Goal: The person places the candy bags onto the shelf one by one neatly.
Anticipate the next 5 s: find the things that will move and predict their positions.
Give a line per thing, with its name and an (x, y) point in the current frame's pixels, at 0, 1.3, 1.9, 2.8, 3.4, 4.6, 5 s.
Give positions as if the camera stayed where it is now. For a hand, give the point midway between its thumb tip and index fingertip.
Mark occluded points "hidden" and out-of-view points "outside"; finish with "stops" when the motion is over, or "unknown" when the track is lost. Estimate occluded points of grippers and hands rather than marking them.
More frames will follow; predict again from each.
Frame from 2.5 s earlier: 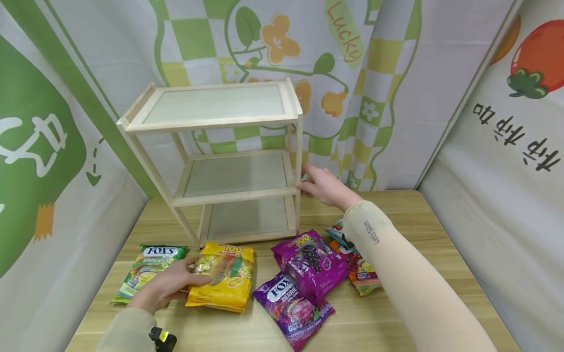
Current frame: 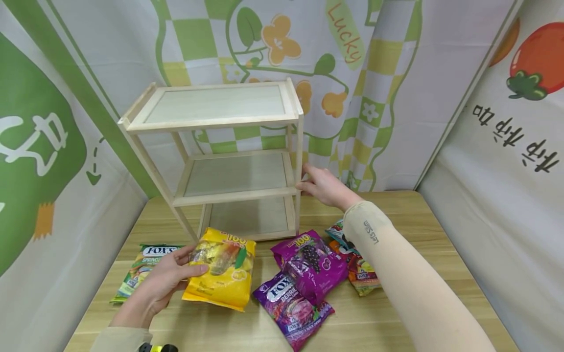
yellow mango candy bag: (221, 269) (217, 252) (214, 244) (209, 236) (206, 231) (198, 218) (193, 213)
left hand: (197, 251) (189, 236) (186, 232) (180, 226) (177, 221) (167, 210) (163, 205)

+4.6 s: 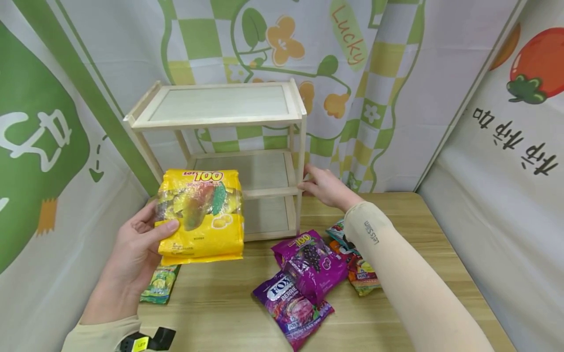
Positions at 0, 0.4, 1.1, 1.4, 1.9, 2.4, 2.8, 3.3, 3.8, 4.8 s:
yellow mango candy bag: (201, 216) (197, 211) (190, 202) (187, 199) (185, 195) (182, 191) (179, 188) (175, 185) (172, 182) (166, 169)
left hand: (171, 207) (167, 203) (158, 197) (156, 195) (153, 191) (150, 187) (147, 184) (143, 182) (141, 179) (133, 169)

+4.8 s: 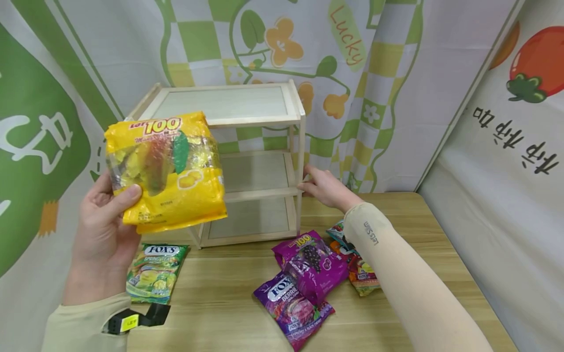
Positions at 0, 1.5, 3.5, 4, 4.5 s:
yellow mango candy bag: (166, 170) (162, 138) (164, 109) stops
left hand: (133, 170) (127, 143) (107, 113) unknown

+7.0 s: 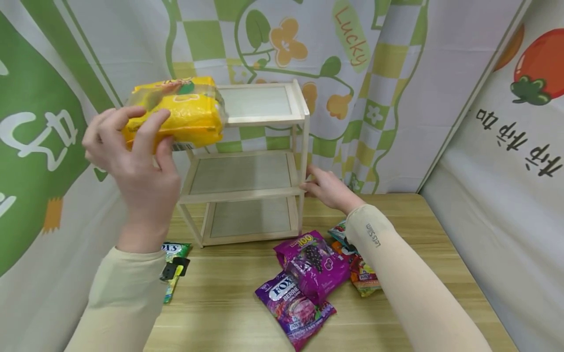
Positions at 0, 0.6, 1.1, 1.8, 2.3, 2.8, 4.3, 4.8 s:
yellow mango candy bag: (173, 110) (174, 111) (176, 111) (175, 107) (175, 104) (175, 101) (176, 94) (177, 93)
left hand: (159, 121) (171, 132) (191, 137) (188, 129) (184, 123) (181, 114) (185, 105) (187, 104)

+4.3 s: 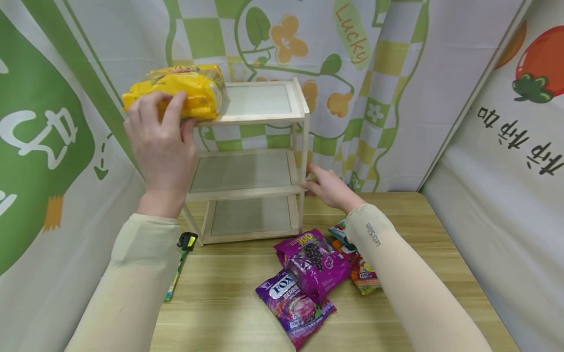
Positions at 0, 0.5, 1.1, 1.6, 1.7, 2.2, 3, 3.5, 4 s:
left hand: (184, 103) (186, 102) (186, 103) (187, 104) (186, 104) (175, 112) (145, 139) (164, 164) (173, 179)
right hand: (294, 182) (294, 181) (293, 181) (294, 181) (294, 181) (294, 181) (296, 183) (301, 193) (304, 210)

